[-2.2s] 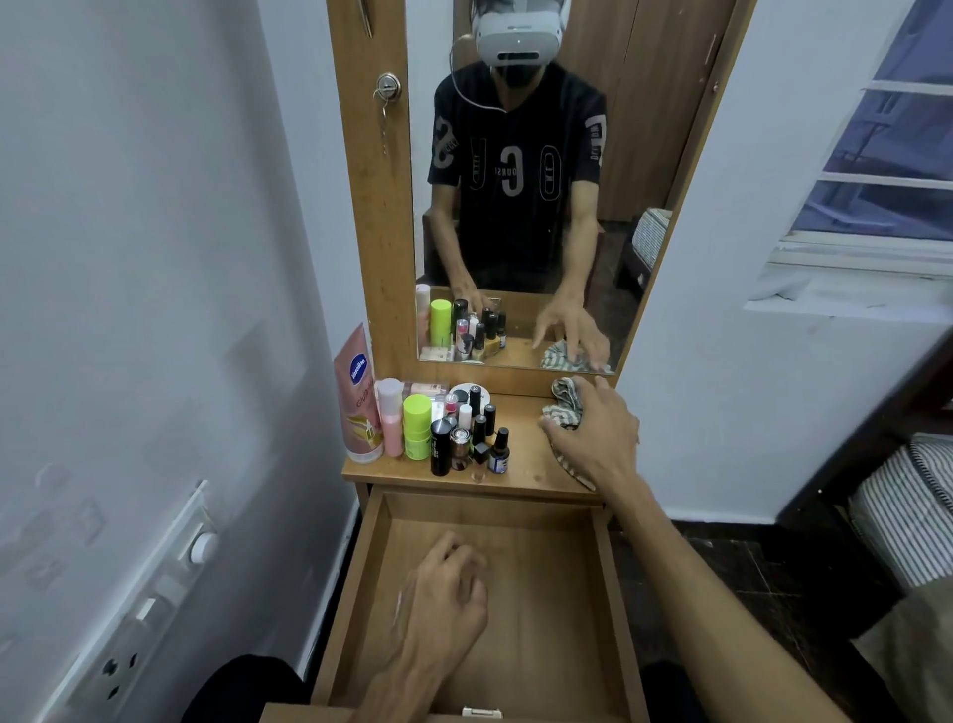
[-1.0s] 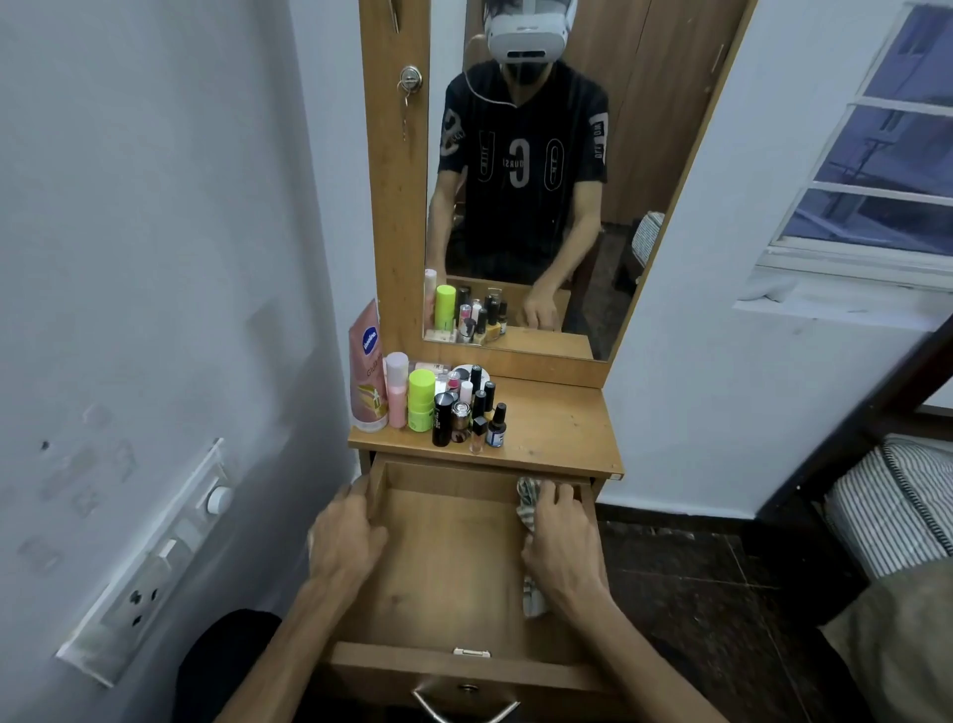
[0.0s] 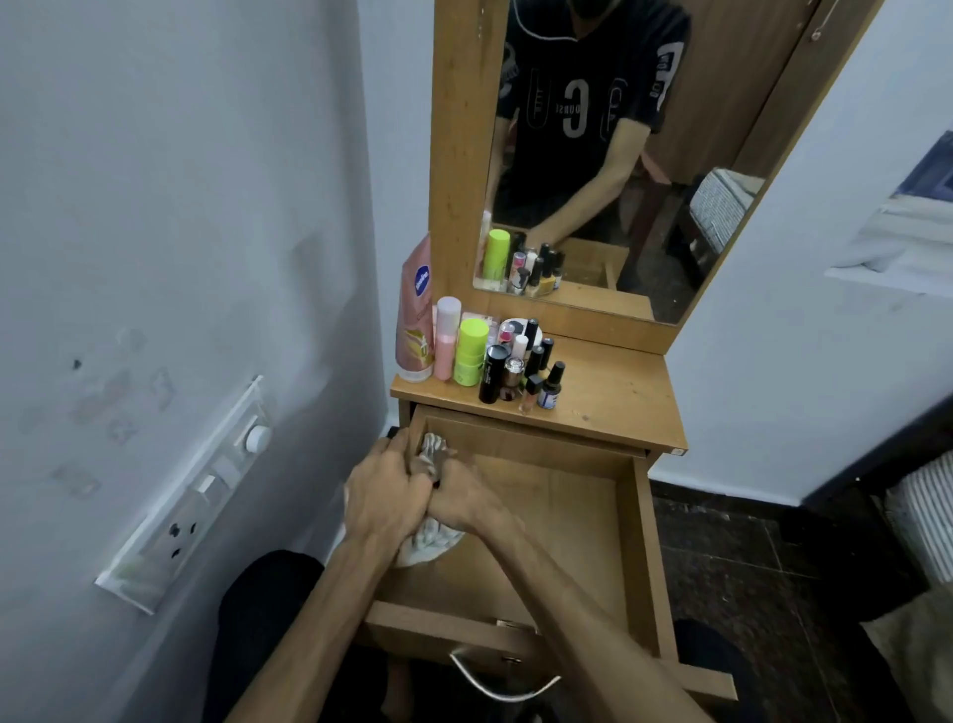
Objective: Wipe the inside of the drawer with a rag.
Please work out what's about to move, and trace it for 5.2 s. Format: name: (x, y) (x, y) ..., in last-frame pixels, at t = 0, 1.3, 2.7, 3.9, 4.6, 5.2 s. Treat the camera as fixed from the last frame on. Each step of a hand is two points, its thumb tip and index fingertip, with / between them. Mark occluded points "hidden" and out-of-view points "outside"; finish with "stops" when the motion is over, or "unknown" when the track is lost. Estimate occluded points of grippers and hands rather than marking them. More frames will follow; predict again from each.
checkered rag: (429, 514) (514, 517) (415, 574) (456, 433) (598, 485) (541, 541)
left hand: (414, 462)/(416, 443) (412, 464)/(411, 447) (394, 463)/(407, 442) (418, 467)/(425, 461) (433, 483)/(444, 488) (409, 460)/(425, 452)
right hand: (417, 482)/(425, 489) (512, 519)/(520, 492) (401, 554)/(400, 563) (485, 500)/(462, 484) (594, 531)/(617, 510) (515, 508)/(521, 508)

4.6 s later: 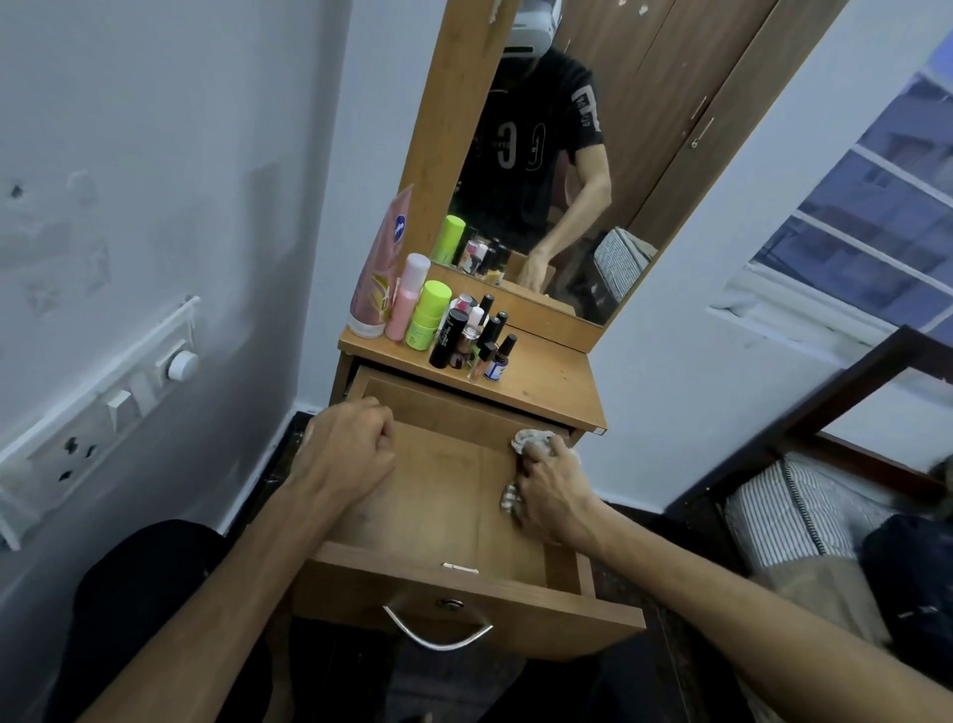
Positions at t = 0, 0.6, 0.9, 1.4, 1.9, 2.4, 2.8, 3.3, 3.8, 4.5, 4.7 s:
checkered rag: (526, 459) (484, 494) (386, 383) (329, 512) (326, 563) (563, 610) (597, 481) (569, 473) (628, 489) (584, 571) (582, 621)
left hand: (376, 436)/(387, 442) (355, 409)/(372, 404) (308, 396)/(327, 377) (301, 389)/(323, 377) (345, 422)/(372, 425) (568, 521)/(577, 542) (558, 482)/(567, 486) (554, 495)/(568, 496) (596, 487)/(608, 493) (590, 493)/(594, 489) (587, 505)/(586, 494)
right hand: (520, 500)/(539, 484) (462, 461)/(466, 464) (372, 383)/(388, 362) (310, 491)/(300, 507) (318, 553)/(316, 523) (567, 602)/(549, 575) (593, 473)/(599, 457) (559, 473)/(568, 456) (643, 473)/(640, 477) (574, 563)/(588, 576) (571, 584)/(557, 614)

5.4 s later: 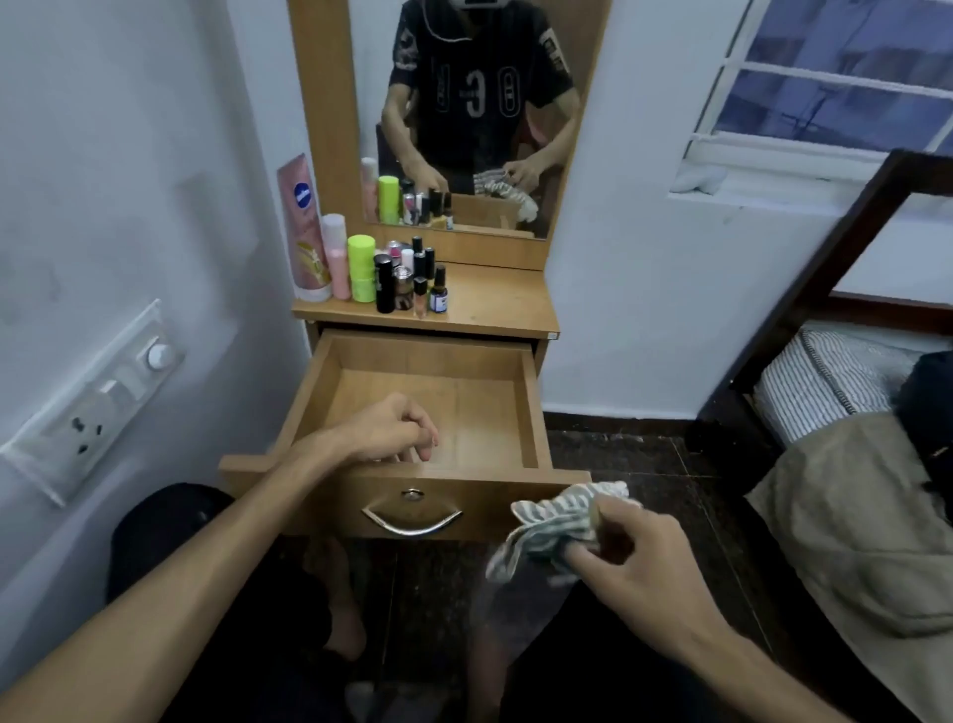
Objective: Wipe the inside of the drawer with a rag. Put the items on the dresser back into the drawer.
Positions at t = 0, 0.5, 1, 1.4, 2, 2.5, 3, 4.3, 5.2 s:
checkered rag: (554, 528) (493, 541) (359, 498) (274, 482) (482, 536) (549, 488) (416, 483) (437, 410) (485, 263)
left hand: (423, 437)/(434, 447) (415, 437)/(425, 449) (402, 431)/(415, 440) (365, 426)/(383, 437) (366, 425)/(382, 437) (366, 424)/(381, 435) (367, 432)/(379, 449) (322, 395)/(334, 393) (399, 380)/(413, 375)
right hand: (568, 545)/(582, 554) (489, 544)/(505, 541) (360, 501)/(372, 479) (226, 513)/(251, 507) (487, 564)/(487, 543) (548, 504)/(558, 492) (398, 436)/(418, 453) (436, 400)/(433, 378) (485, 263)/(486, 266)

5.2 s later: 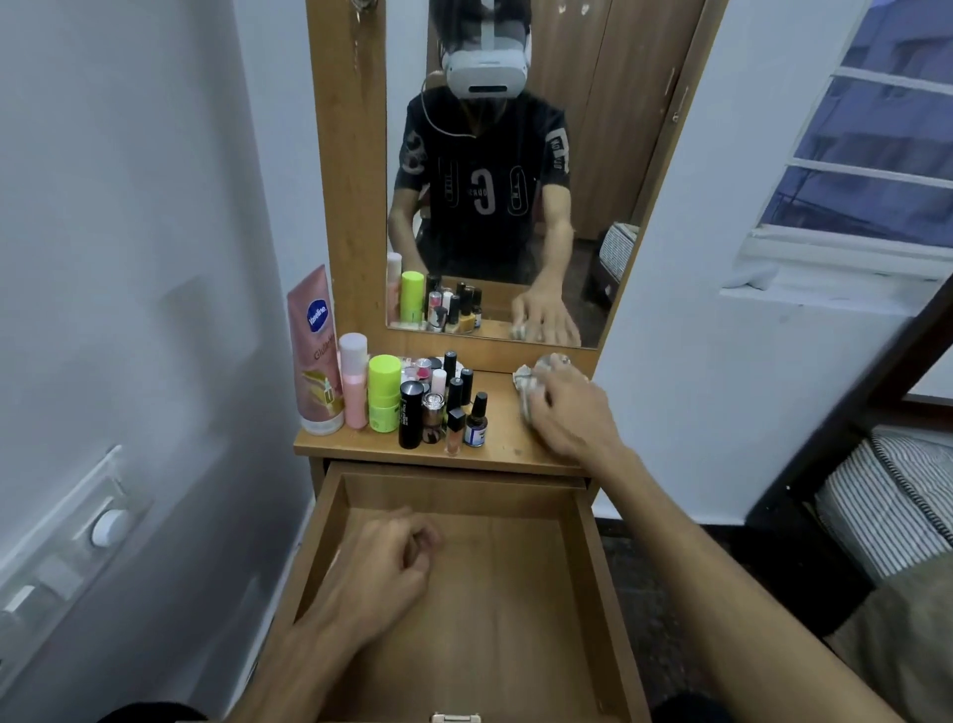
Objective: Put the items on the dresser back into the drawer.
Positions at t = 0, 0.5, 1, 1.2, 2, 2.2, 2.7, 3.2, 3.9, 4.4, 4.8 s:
checkered rag: (533, 382) (562, 397) stops
dark nail polish with blue-white label: (476, 423) (476, 423) (507, 447) (549, 506) (557, 516) (562, 518) hidden hidden (556, 521) stops
peach nail polish with short black cap: (454, 429) (454, 429) (454, 429) (454, 429) (502, 458) (538, 520) (553, 524) (559, 520) (569, 514) stops
green nail polish with black cap: (454, 400) (454, 400) (454, 400) (454, 400) (454, 400) (454, 400) (454, 400) (454, 400) (454, 400) (454, 384) (454, 371)
left hand: (429, 543)/(448, 538) (404, 523)/(419, 526) (407, 526)/(421, 526) (437, 492)/(437, 476) (516, 458)/(509, 454) (549, 522)/(542, 514) (557, 531)/(558, 518) (535, 562)/(558, 513) (484, 463)/(479, 443) (469, 387)/(450, 381) (479, 394)/(464, 392)
right hand: (534, 382)/(531, 380) (497, 390)/(491, 373) (516, 423)/(512, 421) (549, 486)/(547, 482) (559, 504)/(568, 498) (587, 519)/(569, 486) (574, 535)/(550, 519) (572, 525)/(564, 520) (508, 410)/(501, 383) (485, 386)/(473, 389) (491, 390)/(477, 384)

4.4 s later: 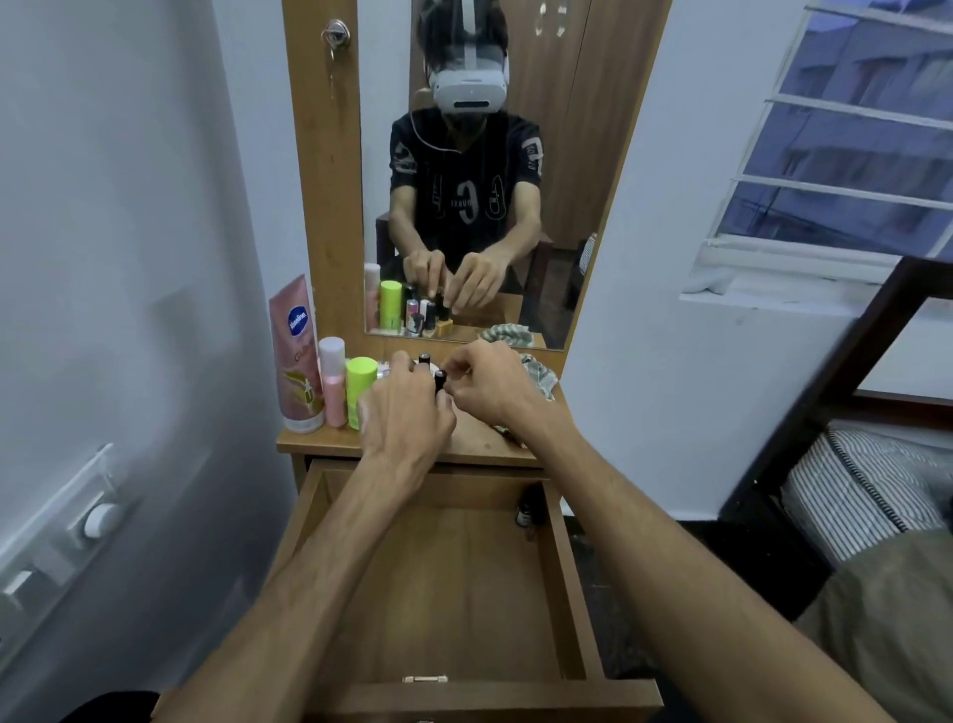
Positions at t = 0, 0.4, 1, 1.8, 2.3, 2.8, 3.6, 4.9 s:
green nail polish with black cap: (428, 386) (427, 370) (515, 557) (541, 575) (542, 575) (547, 576) (546, 584) (540, 566)
yellow nail polish with black cap: (441, 385) (451, 391) (538, 532) (541, 529) (540, 536) (540, 536) (542, 542) (539, 533)
left hand: (441, 385)/(424, 380) (450, 391)/(436, 390) (520, 531)/(515, 525) (546, 572)/(542, 553) (534, 590)/(527, 553) (519, 574)/(509, 508) (526, 570)/(529, 536) (419, 436)/(416, 422)
right hand: (457, 385)/(446, 388) (462, 388)/(449, 382) (547, 506)/(543, 505) (547, 528)/(533, 509) (556, 550)/(546, 546) (556, 554)/(547, 547) (552, 561)/(533, 519) (450, 425)/(444, 402)

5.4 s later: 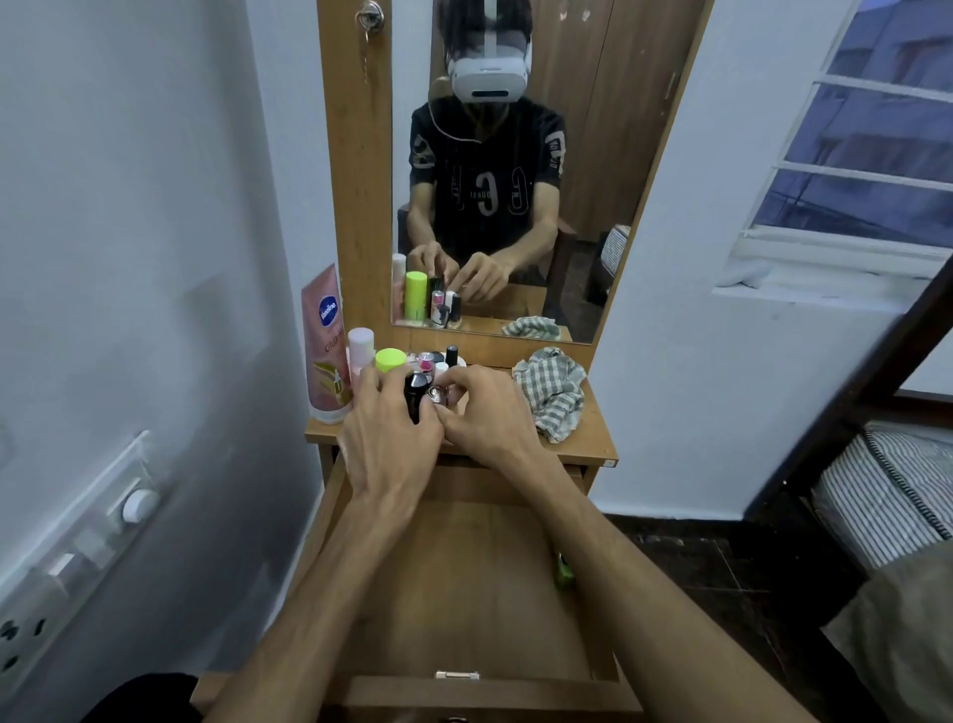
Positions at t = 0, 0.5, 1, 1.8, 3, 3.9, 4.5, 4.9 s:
black cylindrical cosmetic bottle: (415, 395) (496, 499) (566, 604) (585, 607) (584, 610) (584, 610) hidden hidden
nail polish with shiny silver cap: (438, 400) (536, 529) (586, 587) hidden (577, 585) (577, 585) hidden hidden
glittery nail polish with dark gray cap: hidden (426, 398) (426, 398) (426, 398) (425, 388) (457, 432) (563, 637) (572, 645)
beige nail polish with tall black cap: (451, 359) (451, 359) (451, 359) (451, 359) (451, 359) (553, 517) (594, 640) (597, 645)
left hand: (427, 396)/(408, 369) (508, 506)/(497, 482) (566, 610)/(568, 582) (555, 619)/(558, 613) (443, 384)/(422, 378) (468, 426)/(458, 417) (577, 650)/(572, 633) (582, 659)/(581, 636)
right hand: (433, 400)/(435, 386) (532, 522)/(533, 512) (576, 588)/(575, 577) (576, 607)/(565, 578) (464, 359)/(449, 334) (567, 488)/(554, 481) (598, 623)/(578, 609) (598, 633)/(585, 620)

